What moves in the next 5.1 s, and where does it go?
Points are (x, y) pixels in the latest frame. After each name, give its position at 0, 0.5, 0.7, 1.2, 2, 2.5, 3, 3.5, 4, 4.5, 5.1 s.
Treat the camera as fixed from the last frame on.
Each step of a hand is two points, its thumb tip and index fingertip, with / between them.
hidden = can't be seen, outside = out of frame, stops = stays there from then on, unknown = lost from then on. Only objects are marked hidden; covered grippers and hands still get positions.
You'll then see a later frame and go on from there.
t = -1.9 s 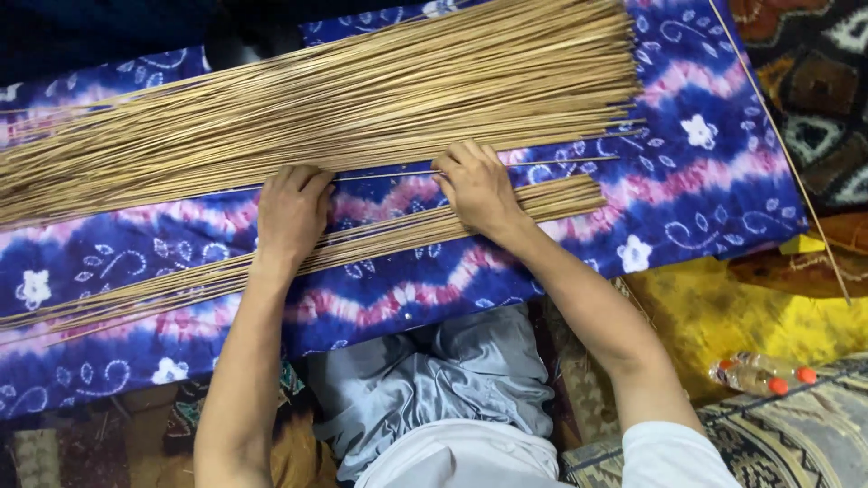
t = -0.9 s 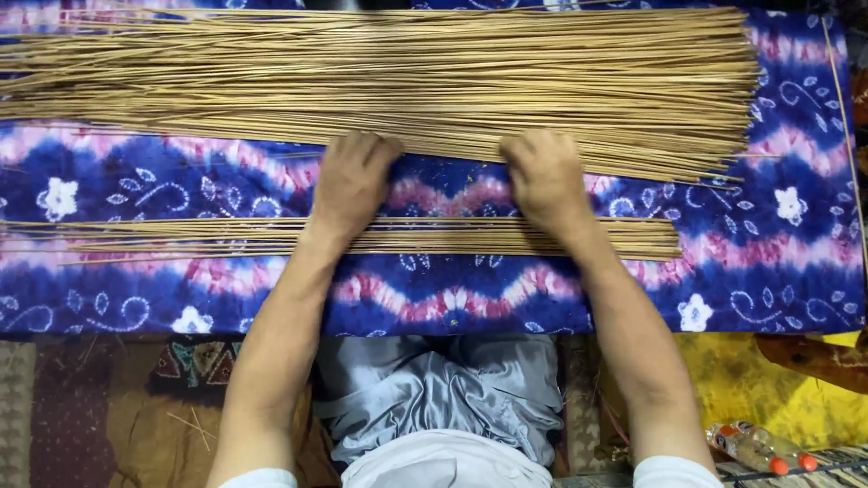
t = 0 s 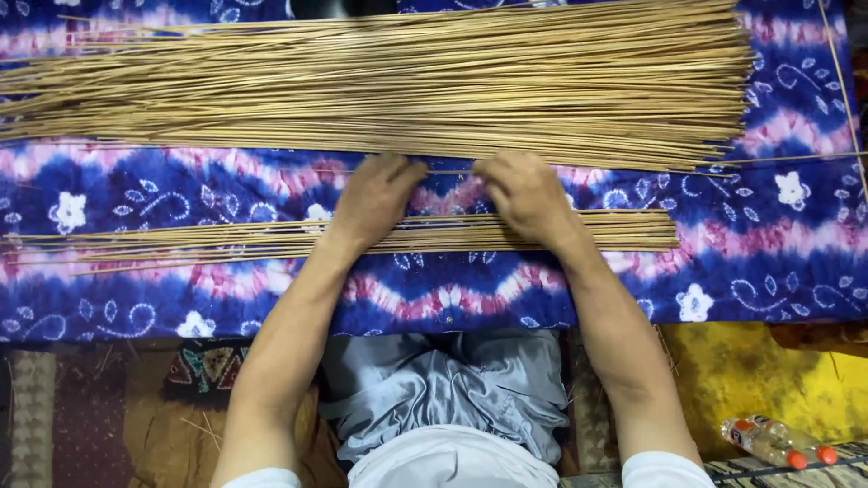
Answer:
thin tan reed stick: (583, 168) (590, 166) (596, 164) (586, 174) (614, 200) (631, 336) (604, 419) (603, 467) (627, 479) (641, 472) (602, 434)
left hand: (414, 176)/(426, 173) (420, 177)/(417, 175) (395, 178)/(395, 178) (426, 192)/(435, 186) (390, 215)/(392, 214) (401, 352)/(405, 350) (375, 431)/(381, 427) (369, 449)/(368, 447) (472, 430)/(466, 425) (525, 413)/(517, 408) (483, 388)/(472, 385)
right hand: (487, 180)/(479, 175) (494, 180)/(484, 175) (512, 177)/(500, 176) (481, 191)/(469, 186) (522, 210)/(510, 205) (481, 347)/(469, 337) (484, 414)/(471, 408) (493, 448)/(475, 438) (528, 447)/(517, 432) (560, 432)/(544, 414) (548, 407)/(526, 393)

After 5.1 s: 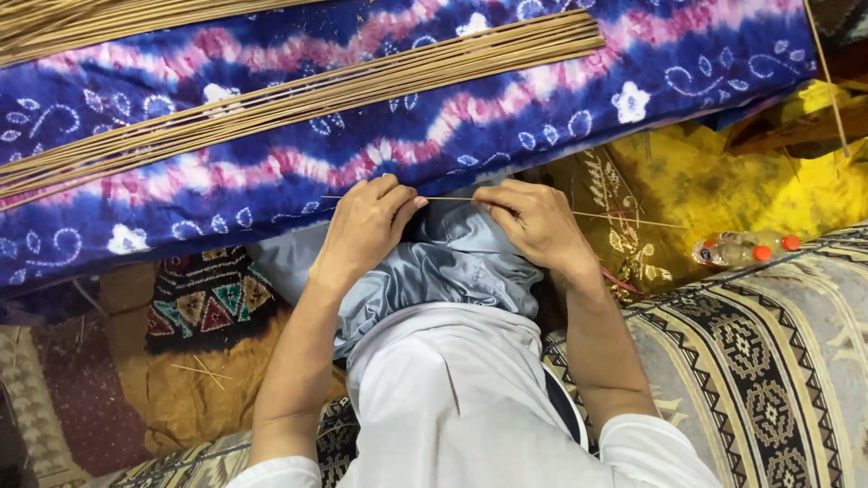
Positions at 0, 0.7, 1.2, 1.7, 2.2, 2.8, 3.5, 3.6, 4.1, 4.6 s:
thin tan reed stick: (542, 207) (542, 197) (549, 210) (542, 202) (552, 203) (566, 201) (561, 196) (557, 196) (532, 189) (494, 177)
left hand: (422, 198)/(414, 202) (404, 183)/(396, 190) (450, 196)/(449, 199) (418, 197)/(419, 198) (406, 197)/(407, 194) (406, 195)/(408, 199) (388, 196)/(387, 195) (399, 204)/(396, 201) (382, 203)/(375, 206) (339, 197)/(337, 206)
right hand: (490, 204)/(468, 198) (500, 194)/(486, 190) (484, 206)/(473, 198) (482, 200)/(479, 199) (506, 200)/(501, 202) (526, 202)/(516, 197) (517, 199)/(508, 197) (504, 200)/(494, 198) (501, 195)/(490, 197) (473, 182)/(460, 187)

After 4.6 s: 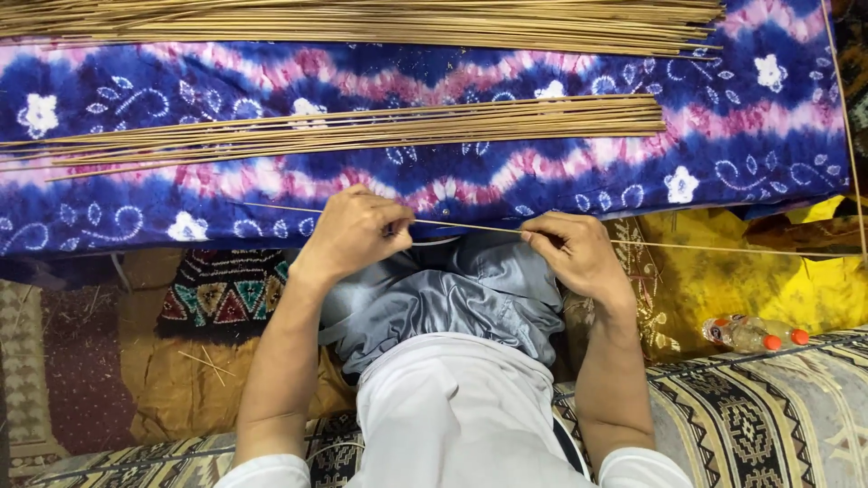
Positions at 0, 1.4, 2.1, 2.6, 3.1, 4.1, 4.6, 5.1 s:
thin tan reed stick: (556, 235) (576, 249) (573, 265) (565, 248) (542, 246) (532, 239) (544, 230) (550, 224)
left hand: (403, 221)/(399, 228) (416, 229)/(414, 230) (423, 243)/(421, 240) (370, 233)/(371, 231) (383, 239)/(389, 236) (371, 232)/(375, 227) (379, 221)/(383, 219) (337, 215)/(340, 214)
right hand: (532, 234)/(518, 235) (551, 245)/(537, 243) (525, 256)/(513, 252) (527, 241)/(515, 241) (501, 239)/(491, 239) (510, 236)/(499, 235) (527, 231)/(517, 230) (575, 230)/(567, 228)

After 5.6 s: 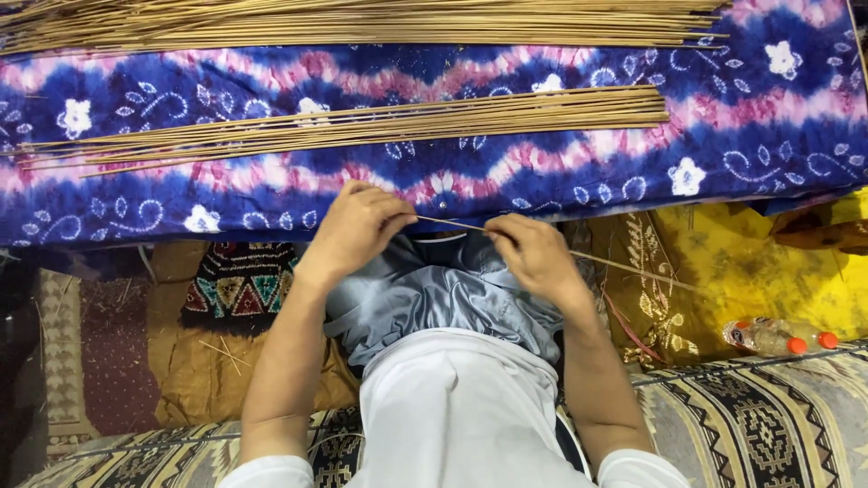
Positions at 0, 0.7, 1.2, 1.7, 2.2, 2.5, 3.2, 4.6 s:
thin tan reed stick: (542, 244) (550, 250) (543, 227) (550, 220) (491, 229) (447, 237) (440, 254) (400, 236)
left hand: (411, 220)/(411, 218) (462, 225)/(461, 225) (436, 215)/(435, 214) (408, 206)/(409, 207) (420, 230)/(424, 231) (393, 245)/(397, 244) (384, 267)/(386, 265) outside/(560, 421)
right hand: (498, 236)/(484, 234) (490, 239)/(478, 231) (529, 231)/(515, 223) (540, 228)/(521, 217) (497, 239)/(473, 231) (491, 242)/(470, 236) (487, 250)/(467, 249) (477, 238)/(453, 235)

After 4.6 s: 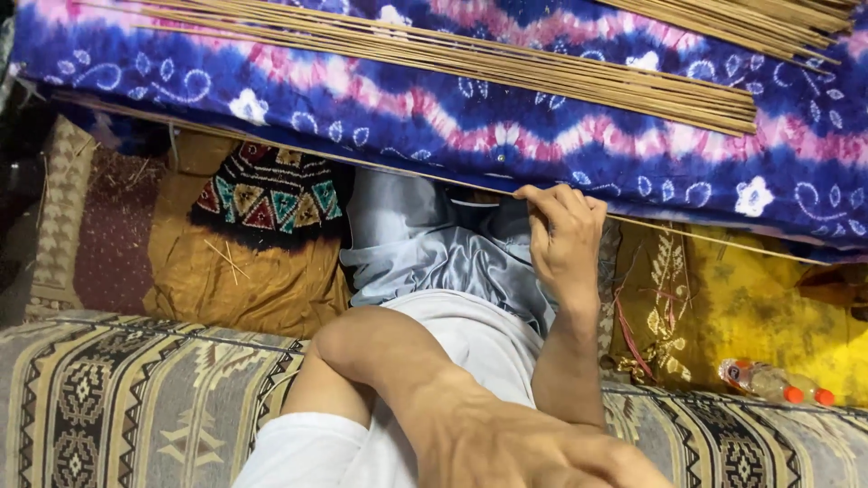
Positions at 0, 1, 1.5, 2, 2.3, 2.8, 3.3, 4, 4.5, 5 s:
thin tan reed stick: (454, 183) (529, 58) (576, 4) (601, 1) (616, 16) (621, 32) (633, 44) (613, 37) (601, 33) (566, 28)
left hand: outside/(642, 402) (497, 73)/(493, 36) outside/(526, 0) outside (533, 4)/(532, 7) (534, 18)/(534, 25) (535, 30)/(537, 36) (520, 20)/(524, 23) (511, 18)/(516, 19) (522, 16)/(523, 14)
right hand: (533, 208)/(510, 197) (591, 92)/(577, 73) (564, 14)/(555, 2) (593, 13)/(589, 10) (558, 24)/(559, 21) (552, 28)/(559, 37) (552, 35)/(565, 46) (569, 30)/(582, 47) (573, 32)/(582, 45) (570, 36)/(570, 39)

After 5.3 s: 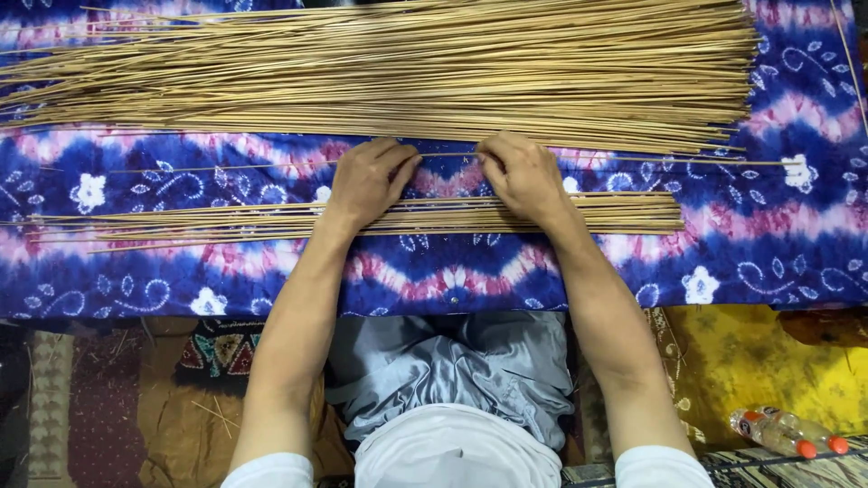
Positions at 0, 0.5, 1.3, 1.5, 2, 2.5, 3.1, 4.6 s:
thin tan reed stick: (454, 155) (394, 167) (380, 154) (374, 160) (374, 159) (366, 159) (359, 169) (353, 175)
left hand: (415, 159)/(414, 157) (432, 170)/(432, 168) (410, 156)/(405, 155) (418, 159)/(412, 159) (415, 155)/(412, 156) (407, 153)/(402, 155) (430, 159)/(424, 158) (438, 165)/(435, 164)
right hand: (485, 158)/(482, 156) (470, 171)/(458, 166) (502, 150)/(494, 147) (493, 153)/(485, 151) (500, 151)/(487, 145) (514, 142)/(503, 139) (484, 157)/(479, 154) (461, 163)/(474, 165)

